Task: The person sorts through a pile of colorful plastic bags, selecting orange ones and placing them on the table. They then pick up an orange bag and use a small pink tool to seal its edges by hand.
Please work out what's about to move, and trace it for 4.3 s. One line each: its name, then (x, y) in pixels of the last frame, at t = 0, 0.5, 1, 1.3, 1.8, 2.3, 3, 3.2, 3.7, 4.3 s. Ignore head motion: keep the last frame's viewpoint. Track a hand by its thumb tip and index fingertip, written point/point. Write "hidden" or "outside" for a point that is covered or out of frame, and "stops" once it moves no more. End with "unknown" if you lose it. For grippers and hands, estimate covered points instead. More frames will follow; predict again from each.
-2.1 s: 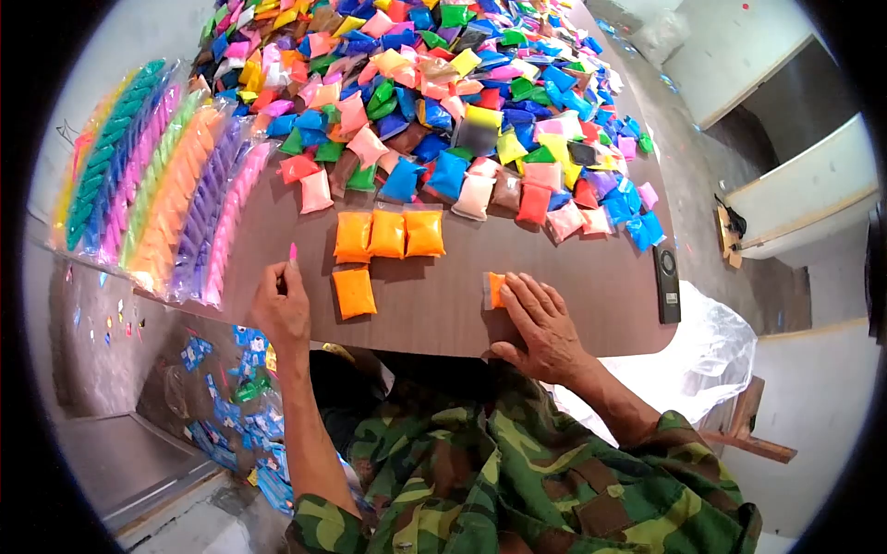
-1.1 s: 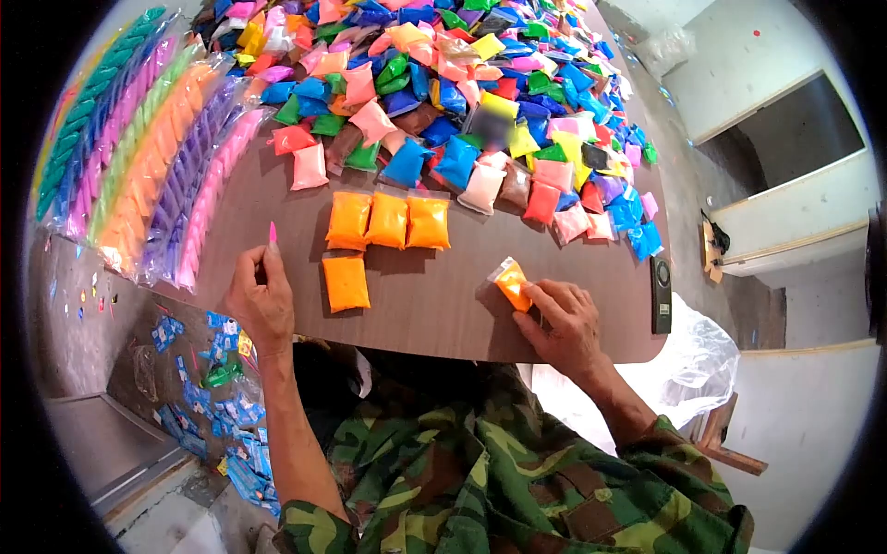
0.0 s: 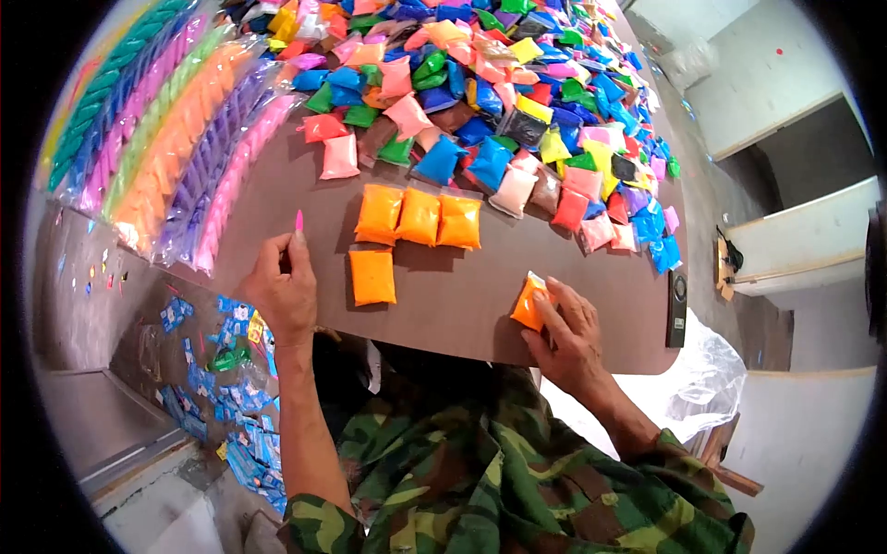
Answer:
orange zip bag: (532, 303) (452, 305) (377, 280) (378, 267) (381, 266) (376, 260) stops
small pink plastic tool: (295, 237) (294, 238) (291, 236) (291, 236) (292, 237) (290, 237) (292, 241) (297, 241) (306, 254) (286, 241)
right hand: (532, 333)/(537, 299) (460, 334)/(455, 310) (387, 310)/(367, 286) (390, 294)/(373, 271) (382, 291)/(377, 270) (371, 291)/(369, 272) (371, 300)/(372, 269) (370, 303)/(369, 275) (367, 313)/(365, 287) (365, 319)/(364, 288)

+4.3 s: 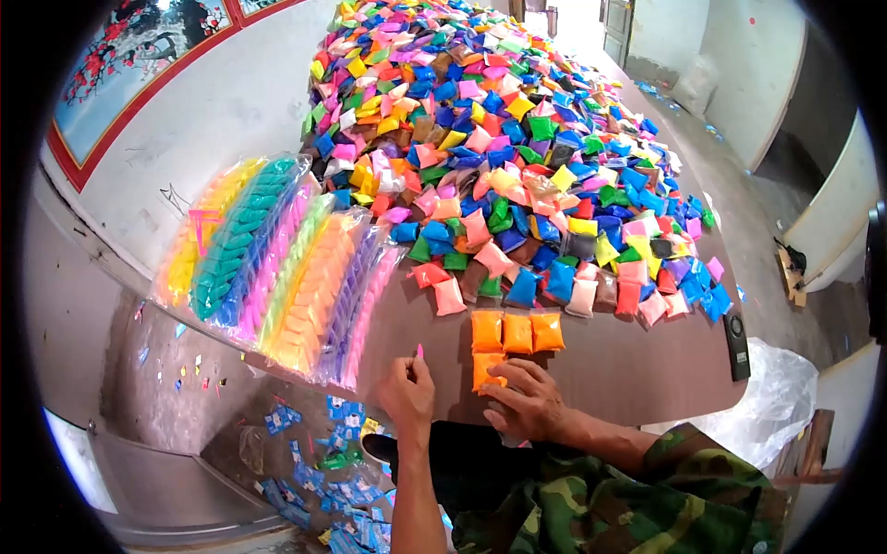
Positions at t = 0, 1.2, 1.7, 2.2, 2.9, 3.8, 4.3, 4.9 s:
orange zip bag: (445, 208) (445, 208) (445, 208) (465, 209) (552, 335) (569, 388) stops
small pink plastic tool: (419, 363) (412, 364) (413, 364) (414, 363) (411, 363) (434, 373) (436, 381) (436, 381)
left hand: (419, 359)/(414, 364) (415, 359)/(413, 365) (413, 356)/(408, 360) (412, 358)/(408, 361) (412, 358)/(409, 362) (439, 373)/(433, 367) (572, 397)/(562, 392) (569, 399)/(562, 396)
right hand: (490, 410)/(488, 389) (540, 404)/(535, 390) (459, 257)/(462, 244) (469, 197)/(470, 194) (556, 314)/(546, 316) (578, 374)/(571, 376) (578, 387)/(567, 386) (579, 390)/(568, 380)

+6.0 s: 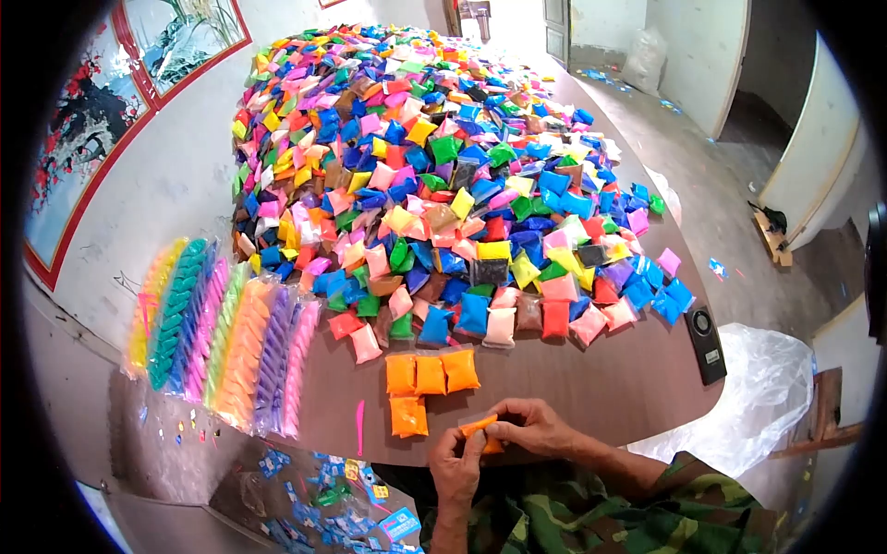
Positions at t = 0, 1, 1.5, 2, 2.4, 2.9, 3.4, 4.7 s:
orange zip bag: (481, 431) (481, 428) (483, 421) (478, 425) (476, 423) (486, 407) (479, 400) (481, 419)
left hand: (481, 431)/(475, 434) (486, 439)/(476, 436) (486, 438)/(480, 432) (484, 436)/(475, 428) (481, 431)/(475, 428) (479, 409)/(468, 411) (482, 413)/(473, 404) (475, 422)/(467, 417)
right hand: (490, 427)/(483, 423) (490, 421)/(483, 418) (491, 420)/(485, 406) (487, 428)/(479, 415) (488, 418)/(480, 417) (503, 397)/(490, 399) (501, 401)/(489, 399) (494, 416)/(489, 413)

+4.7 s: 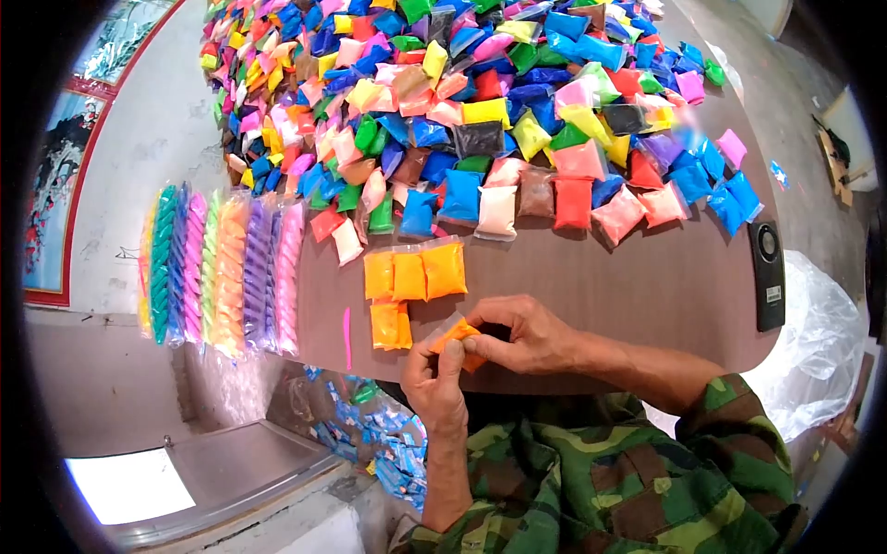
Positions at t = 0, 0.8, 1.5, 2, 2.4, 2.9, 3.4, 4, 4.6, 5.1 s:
orange zip bag: (459, 342) (459, 352) (453, 352) (451, 353) (452, 353) (453, 356) (457, 352) (454, 346) (456, 356) (449, 376)
left hand: (451, 345)/(446, 335) (445, 349)/(435, 341) (450, 353)/(441, 347) (455, 356)/(439, 345) (451, 355)/(443, 345) (447, 353)/(443, 347) (446, 353)/(443, 347) (454, 359)/(446, 347) (444, 359)/(440, 352) (435, 377)/(435, 367)
right hand: (470, 343)/(469, 335) (470, 361)/(467, 347) (473, 357)/(463, 343) (473, 354)/(467, 344) (475, 351)/(468, 342) (475, 353)/(468, 346) (472, 348)/(465, 338) (469, 344)/(463, 332) (472, 357)/(465, 338) (456, 382)/(454, 364)

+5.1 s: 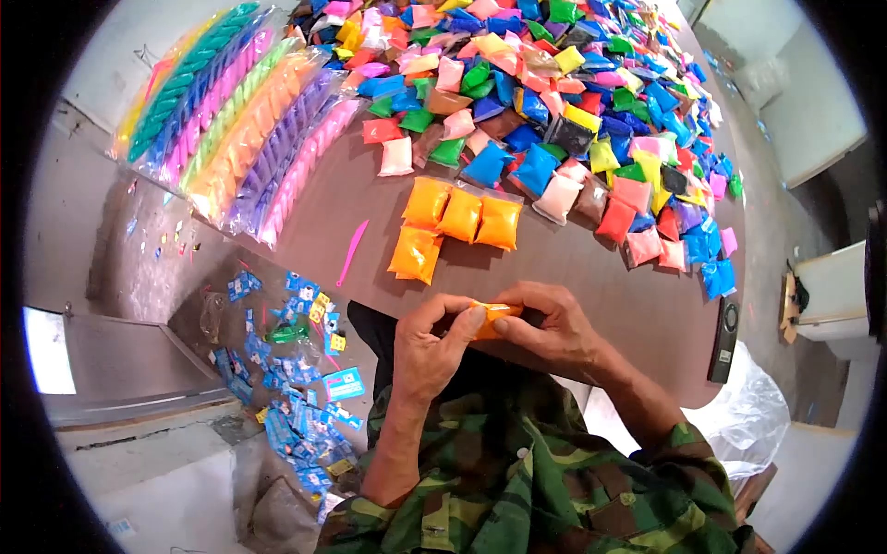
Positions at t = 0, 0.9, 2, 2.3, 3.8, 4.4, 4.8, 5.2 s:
orange zip bag: (491, 319) (473, 388) (502, 456) (501, 475) (530, 498) (554, 494) (531, 496) (533, 495)
left hand: (481, 314)/(474, 306) (456, 385)/(458, 373) (491, 474)/(487, 456) (491, 495)/(487, 474) (525, 510)/(518, 492) (542, 518)/(536, 507) (528, 507)/(519, 490) (518, 501)/(517, 485)
right hand: (500, 325)/(496, 308) (478, 385)/(477, 365) (508, 469)/(501, 438) (511, 485)/(501, 456) (537, 508)/(537, 475) (564, 484)/(556, 457) (543, 503)/(533, 478) (550, 501)/(539, 478)

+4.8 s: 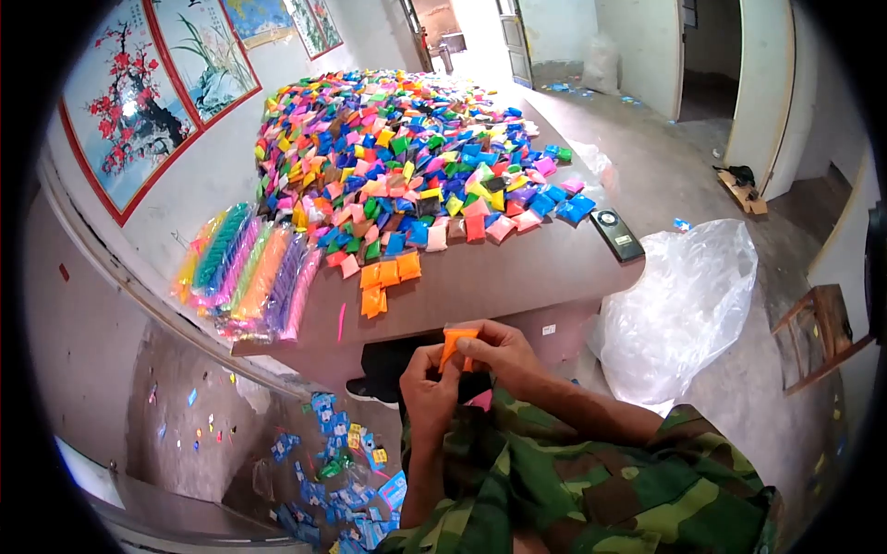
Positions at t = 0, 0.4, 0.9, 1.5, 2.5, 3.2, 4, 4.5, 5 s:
orange zip bag: (459, 346) (461, 347) (457, 353) (459, 353) (456, 340) (456, 357) (425, 358) (414, 332) (419, 317)
left hand: (460, 353)/(451, 349) (452, 354)/(452, 350) (448, 349)/(445, 346) (454, 348)/(451, 347) (454, 349)/(450, 346) (441, 347)/(443, 348) (425, 360)/(422, 359) (413, 343)/(412, 342) (418, 325)/(419, 325)
right hand: (463, 340)/(453, 335) (465, 335)/(456, 333) (462, 341)/(455, 339) (469, 335)/(462, 338) (465, 344)/(458, 335) (459, 351)/(453, 349) (428, 345)/(425, 348) (413, 323)/(413, 327) (418, 309)/(421, 315)

